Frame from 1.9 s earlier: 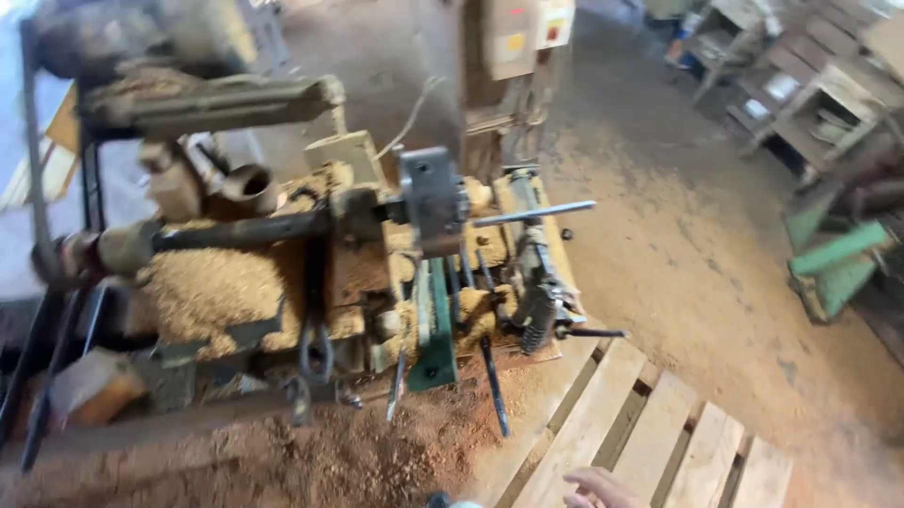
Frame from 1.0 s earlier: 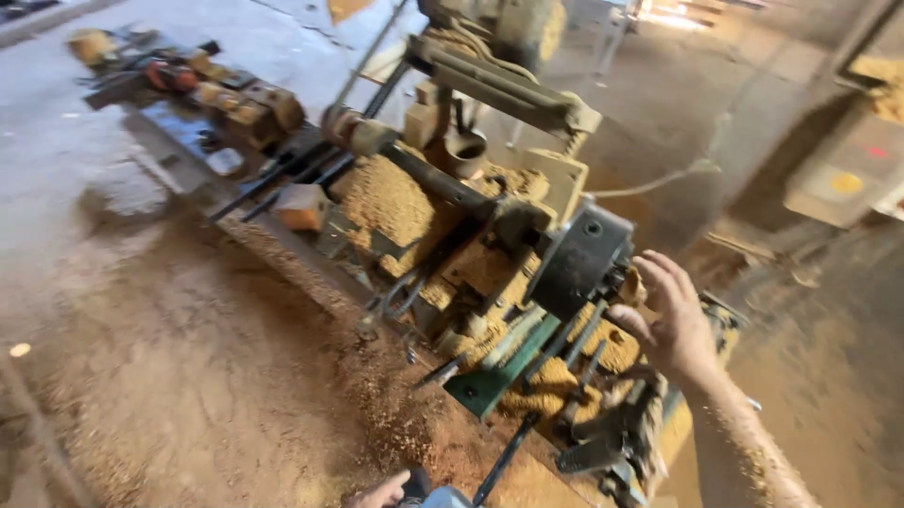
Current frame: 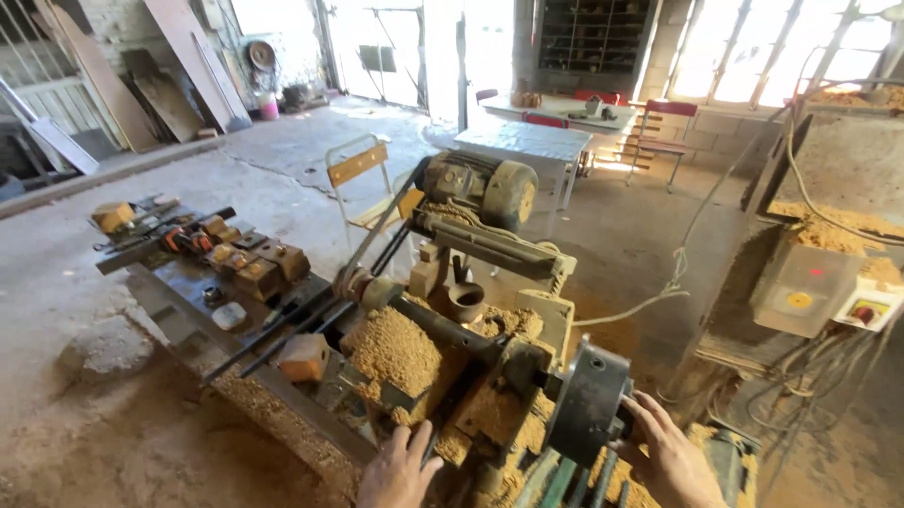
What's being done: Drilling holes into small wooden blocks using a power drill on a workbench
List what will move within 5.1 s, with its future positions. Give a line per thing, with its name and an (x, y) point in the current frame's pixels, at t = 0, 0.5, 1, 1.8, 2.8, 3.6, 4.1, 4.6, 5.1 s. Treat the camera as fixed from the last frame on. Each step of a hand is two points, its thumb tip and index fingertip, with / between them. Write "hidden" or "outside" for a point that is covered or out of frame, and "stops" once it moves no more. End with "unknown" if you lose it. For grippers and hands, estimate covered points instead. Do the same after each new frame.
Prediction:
looped rebar lever: (446, 412) (429, 431) (420, 445) (430, 434) (430, 432) (418, 427) stops
left hand: (442, 461)/(428, 427) (404, 480)/(407, 463) (415, 474)/(399, 453) (418, 491)/(412, 470) (416, 492)/(405, 467) (399, 485)/(393, 463) stops
right hand: (613, 443)/(623, 395) (614, 416)/(619, 403) (628, 405)/(628, 410) (631, 396)/(650, 441) (622, 435)/(641, 388) (628, 398)/(634, 392) (628, 392)/(627, 399) (633, 389)/(628, 405) (625, 391)/(624, 395)

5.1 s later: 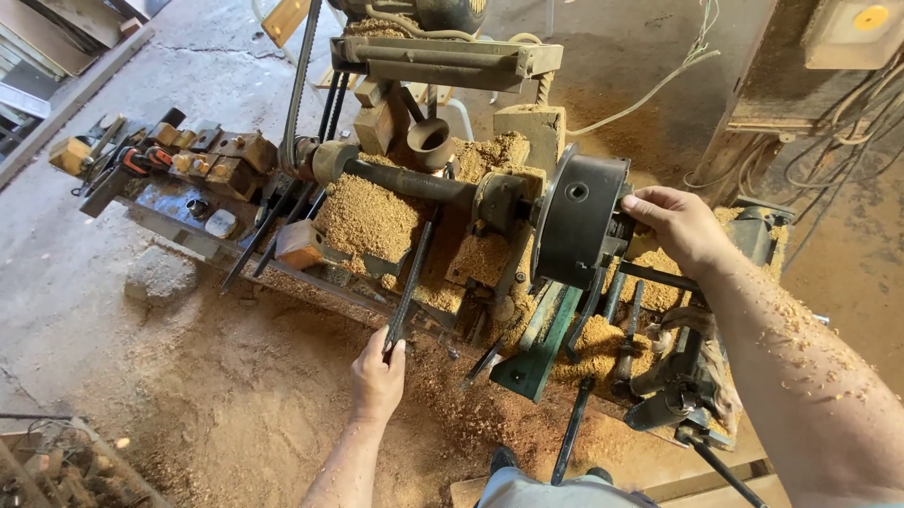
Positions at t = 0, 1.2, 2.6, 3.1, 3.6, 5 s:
round metal lathe chuck: (582, 220) (584, 217) (578, 219) (585, 207) (586, 186) (588, 193)
looped rebar lever: (410, 289) (412, 291) (411, 294) (410, 313) stops
left hand: (400, 346)/(392, 330) (409, 358)/(394, 338) (405, 360)/(393, 342) (614, 240)/(630, 217) (672, 240)/(662, 242) (689, 215)/(675, 225)
right hand: (615, 201)/(615, 205) (639, 195)/(629, 208) (623, 251)/(625, 244) (634, 249)/(639, 228) (628, 258)/(622, 243) (655, 251)/(635, 241)

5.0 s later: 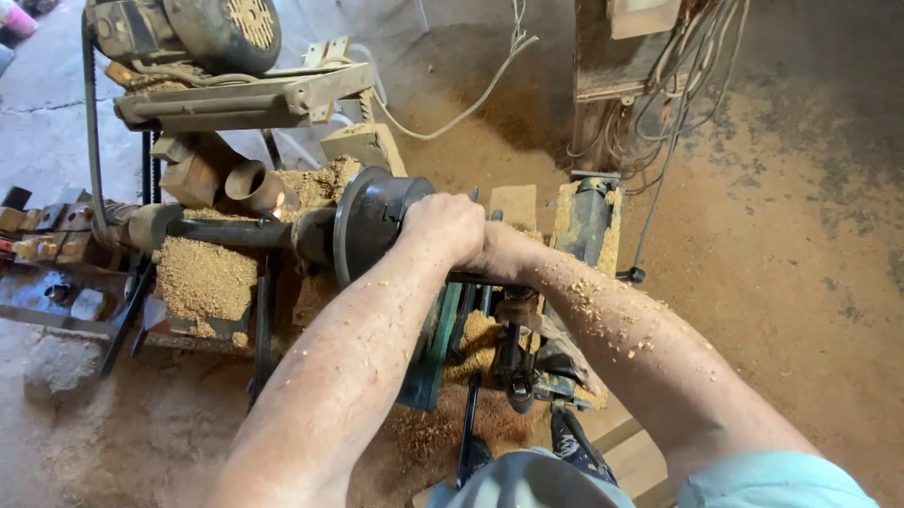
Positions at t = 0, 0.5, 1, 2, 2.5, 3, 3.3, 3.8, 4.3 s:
round metal lathe chuck: (379, 220) (381, 226) (394, 242) stops
left hand: (468, 223)/(469, 232) (472, 237)/(469, 238) (467, 305)/(479, 292) (421, 269)/(438, 275) (444, 266)/(451, 265) (457, 262)/(458, 254) (444, 266)/(445, 260) (417, 263)/(436, 263) (423, 283)/(438, 293)
right hand: (461, 258)/(450, 250) (475, 271)/(466, 253) (437, 282)/(447, 244) (412, 285)/(424, 261) (422, 284)/(425, 265) (398, 282)/(405, 262) (399, 286)/(406, 264) (393, 252)/(416, 236) (420, 228)/(424, 250)

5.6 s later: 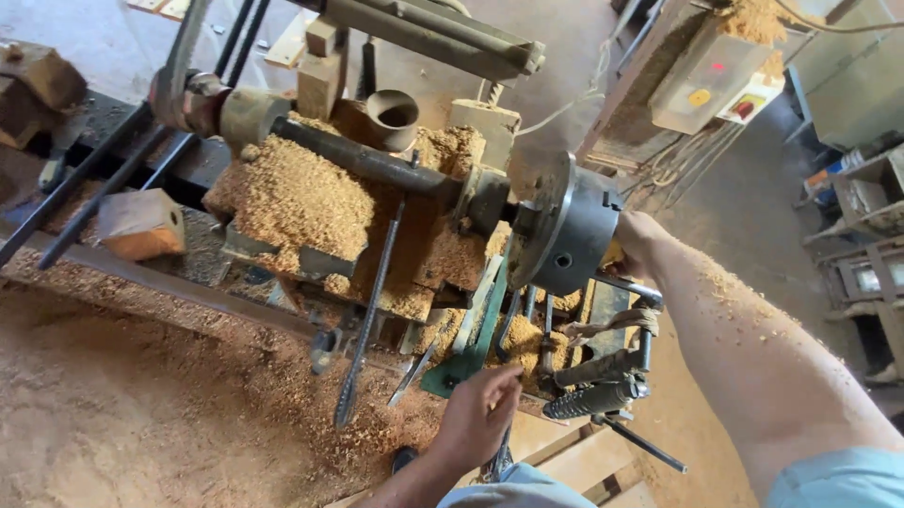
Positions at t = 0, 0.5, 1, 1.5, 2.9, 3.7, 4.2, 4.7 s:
round metal lathe chuck: (571, 226) (571, 226) (571, 226) (571, 226) (571, 226) (571, 226) (566, 196) (573, 190)
small wooden block: (613, 254) (614, 250) (617, 257) (619, 250) hidden (622, 245) (633, 245) (645, 246)
left hand: (518, 392)/(522, 363) (601, 348)/(616, 321) (624, 266)/(622, 268) (620, 245)/(605, 252) (620, 261)/(602, 257) (654, 307)/(664, 283) (647, 236)/(627, 240) (668, 230)/(643, 234)
right hand: (602, 223)/(602, 230) (613, 223)/(605, 226) (613, 218)/(602, 232) (611, 225)/(597, 240) (619, 206)/(612, 219) (631, 234)/(589, 235) (610, 247)/(596, 255) (634, 248)/(628, 249)

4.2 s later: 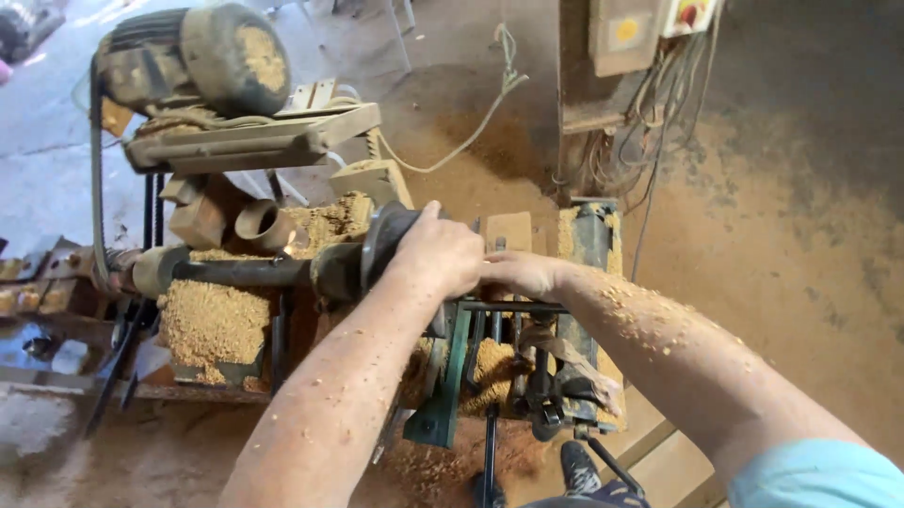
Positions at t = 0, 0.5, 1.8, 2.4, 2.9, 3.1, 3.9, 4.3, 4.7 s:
left hand: (472, 262)/(467, 268) (487, 250)/(479, 256) (486, 261)/(476, 254) (481, 253)/(480, 255) (481, 248)/(484, 252) (491, 258)/(483, 255) (483, 238)/(477, 237) (473, 233)/(479, 211) (476, 235)/(480, 237)
right hand: (469, 273)/(469, 281) (467, 276)/(473, 275) (459, 279)/(477, 274) (466, 308)/(484, 277) (464, 305)/(489, 278) (462, 260)/(473, 274) (471, 297)/(472, 276) (452, 261)/(460, 260) (459, 293)/(453, 269)

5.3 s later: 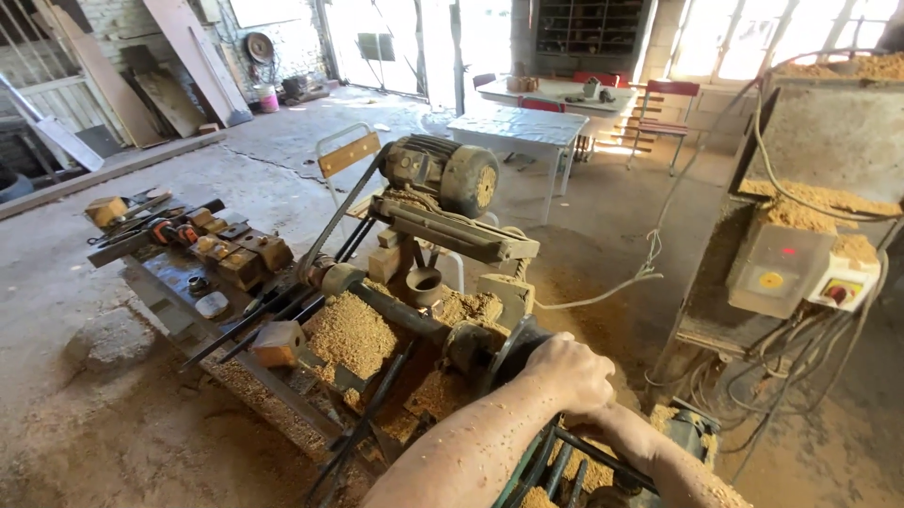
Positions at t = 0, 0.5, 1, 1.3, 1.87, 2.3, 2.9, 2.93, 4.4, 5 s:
left hand: (612, 388)/(601, 383) (607, 382)/(602, 381) (612, 381)/(599, 387) (612, 384)/(595, 389) (600, 377)/(598, 377) stops
right hand: (566, 412)/(556, 407) (587, 389)/(570, 414) (572, 413)/(571, 401) (571, 413)/(572, 420) (584, 387)/(574, 403) (587, 395)/(593, 388) (588, 386)/(588, 389) (591, 388)/(588, 395) (567, 419)/(576, 383) (580, 385)/(574, 387)

